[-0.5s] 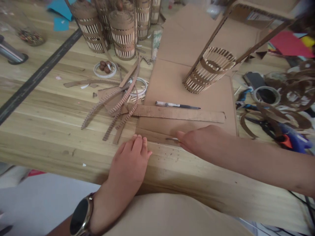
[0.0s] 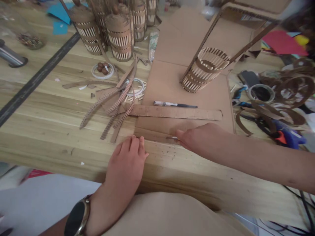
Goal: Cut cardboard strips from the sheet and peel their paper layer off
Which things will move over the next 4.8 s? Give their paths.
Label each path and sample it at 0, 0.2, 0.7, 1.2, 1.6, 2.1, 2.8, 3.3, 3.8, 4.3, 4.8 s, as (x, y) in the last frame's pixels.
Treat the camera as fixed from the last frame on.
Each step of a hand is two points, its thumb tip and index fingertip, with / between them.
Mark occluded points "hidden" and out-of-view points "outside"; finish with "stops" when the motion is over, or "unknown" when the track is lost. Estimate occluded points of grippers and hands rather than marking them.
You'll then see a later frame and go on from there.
yellow and black utility knife: hidden (175, 138) (176, 139) (209, 140) (157, 132) (146, 131) (148, 132) (182, 141) (227, 148) (208, 116) (222, 119)
large cardboard sheet: (187, 94) (189, 94) (190, 93) (191, 94) (190, 92) (183, 91) (183, 91) (187, 93) (191, 93) (194, 94) (196, 94)
left hand: (141, 150)/(141, 138) (153, 150)/(152, 136) (154, 148)/(158, 138) (155, 150)/(155, 139) (147, 149)/(146, 138) (148, 150)/(146, 138) (146, 148)/(146, 138) (145, 146)/(146, 138) (147, 147)/(146, 139) (151, 137)/(154, 131) (151, 132)/(160, 131)

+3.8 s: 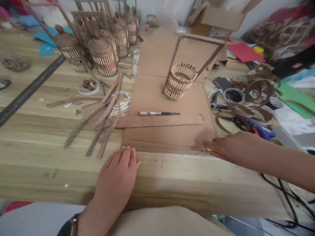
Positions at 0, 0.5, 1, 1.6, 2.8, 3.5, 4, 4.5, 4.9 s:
yellow and black utility knife: (210, 149) (188, 121) (199, 123) (199, 123) (162, 142) (165, 144) (170, 147) (179, 149) (182, 149)
left hand: (133, 158)/(133, 149) (137, 147)/(140, 140) (136, 143)/(146, 140) (140, 138)/(142, 141) (146, 158)/(143, 148) (145, 159)/(143, 148) (156, 160)/(154, 149) (149, 158)/(148, 147) (157, 160)/(155, 148)
right hand: (208, 147)/(204, 145) (185, 132)/(184, 117) (188, 150)/(181, 146) (188, 146)/(181, 142) (162, 145)/(168, 144) (179, 145)/(175, 147) (185, 147)/(180, 148) (199, 150)/(189, 151) (200, 150)/(191, 152)

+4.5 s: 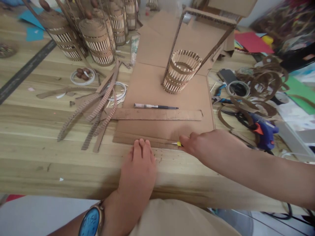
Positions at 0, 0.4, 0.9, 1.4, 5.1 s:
yellow and black utility knife: (179, 144) (182, 144) (195, 147) (211, 149) (193, 118)
left hand: (148, 152)/(146, 142) (156, 154)/(154, 143) (160, 154)/(164, 144) (159, 154)/(163, 144) (119, 143)/(118, 137)
right hand: (200, 145)/(189, 146) (202, 145)/(192, 147) (211, 147)/(203, 148) (230, 149)/(220, 151) (191, 121)/(192, 121)

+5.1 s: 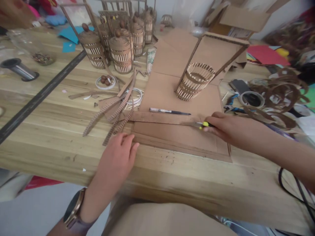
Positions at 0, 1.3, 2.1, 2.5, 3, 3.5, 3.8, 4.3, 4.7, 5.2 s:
yellow and black utility knife: (207, 124) (266, 121) stops
large cardboard sheet: (183, 103) (197, 99) (198, 95) (197, 95) (198, 97) (202, 95) (202, 96) (203, 97) (201, 97) (199, 96)
left hand: (136, 142)/(134, 137) (155, 132)/(161, 133) (159, 128)/(161, 129) (172, 147)/(164, 127) (180, 134)/(183, 130) (185, 130)/(183, 130) stops
right hand: (204, 127)/(204, 127) (216, 148)/(202, 135) (219, 145)/(204, 132) (215, 143)/(201, 134) (218, 143)/(204, 133) (221, 144)/(214, 128) (250, 142)/(233, 128) (248, 143)/(240, 130) (226, 147)/(217, 128) (221, 142)/(218, 133)

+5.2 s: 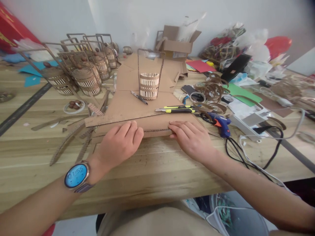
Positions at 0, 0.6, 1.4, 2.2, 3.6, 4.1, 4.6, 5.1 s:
yellow and black utility knife: (177, 109) (177, 109) (177, 109) (177, 109) (190, 117) (233, 151) (237, 150) (241, 147)
large cardboard sheet: (145, 104) (145, 104) (145, 105) (145, 107) (145, 111) (147, 109) (149, 107) (150, 108)
left hand: (139, 131)/(139, 131) (140, 136)/(140, 125) (139, 137)/(141, 130) (122, 145)/(128, 145) (117, 164)/(130, 159) (150, 150)/(148, 153) (178, 147)/(179, 148) (179, 148)/(180, 149)
right hand: (170, 134)/(168, 128) (172, 131)/(170, 132) (188, 140)/(185, 135) (190, 142)/(186, 141) (189, 129)/(189, 123) (232, 161)/(229, 170) (235, 160)/(231, 170) (237, 157)/(233, 171)

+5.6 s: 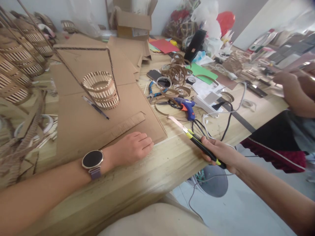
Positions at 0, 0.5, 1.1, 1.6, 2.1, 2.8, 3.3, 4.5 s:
yellow and black utility knife: (199, 143) (190, 136) (185, 131) (183, 129) (183, 136) (182, 139) (183, 143) (181, 147)
left hand: (148, 148)/(150, 147) (149, 148)/(151, 147) (150, 150)/(160, 141) (151, 151)/(160, 142) (151, 148)/(160, 142) (157, 140)/(164, 133) stops
right hand: (196, 139)/(205, 153) (192, 141)/(187, 133) (191, 134)/(182, 127) (189, 130)/(181, 124) (187, 140)/(177, 131) (182, 145)/(176, 136) (184, 147)/(178, 139) (179, 151)/(174, 141)

